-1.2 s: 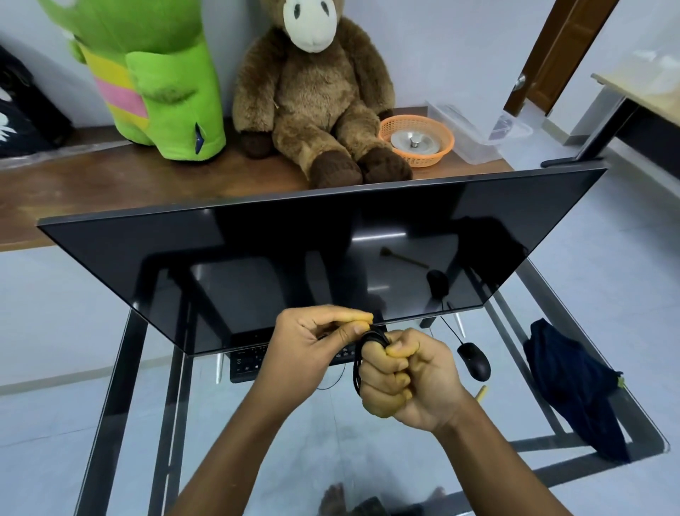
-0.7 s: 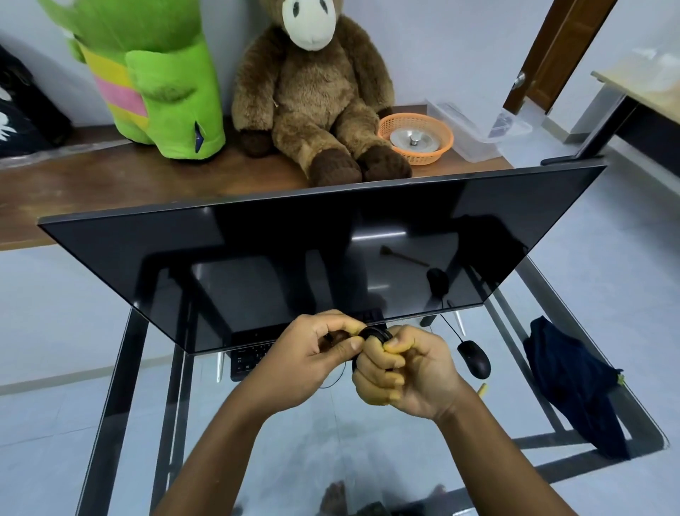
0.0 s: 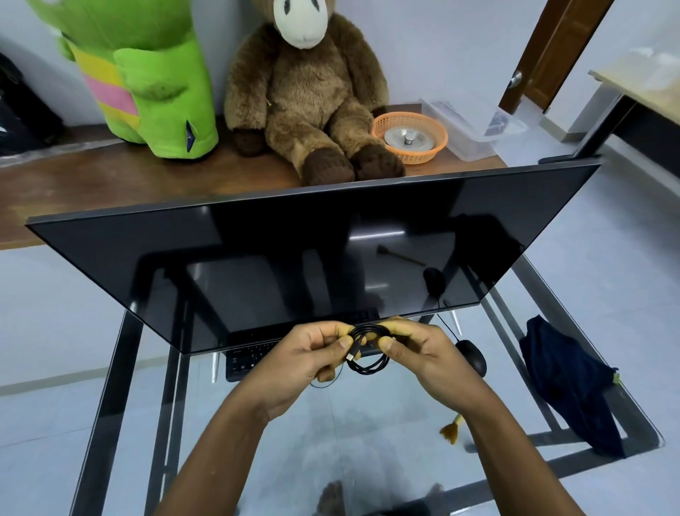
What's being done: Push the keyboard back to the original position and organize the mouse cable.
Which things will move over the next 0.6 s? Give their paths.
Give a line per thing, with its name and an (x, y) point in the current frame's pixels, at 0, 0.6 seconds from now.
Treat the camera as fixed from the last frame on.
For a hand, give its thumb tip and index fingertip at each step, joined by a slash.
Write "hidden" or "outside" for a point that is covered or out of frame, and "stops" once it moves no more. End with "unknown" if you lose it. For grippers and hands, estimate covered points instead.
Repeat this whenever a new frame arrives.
coiled black cable: (368, 349) (397, 346)
left hand: (352, 337)/(365, 348) (390, 333)/(394, 347)
right hand: (383, 338)/(369, 329) (416, 345)/(402, 330)

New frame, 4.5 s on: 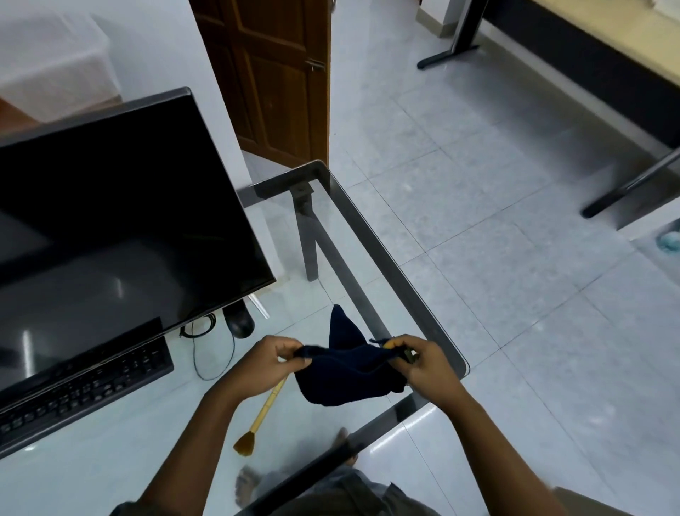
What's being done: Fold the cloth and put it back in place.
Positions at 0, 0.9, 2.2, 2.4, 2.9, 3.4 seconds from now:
navy blue cloth: (346, 368) (349, 277) (336, 310) stops
small yellow-handled brush: (262, 414) (262, 414) (262, 414) (258, 419) (317, 336) (339, 318)
left hand: (309, 360)/(310, 361) (293, 239)/(299, 240) (277, 316)/(273, 315) (263, 331)/(262, 330) (273, 316)/(272, 318) (293, 326)/(290, 328)
right hand: (391, 360)/(383, 351) (403, 253)/(393, 246) (307, 374)/(289, 361) (283, 401)/(260, 390) (335, 335)/(328, 328) (362, 317)/(360, 305)

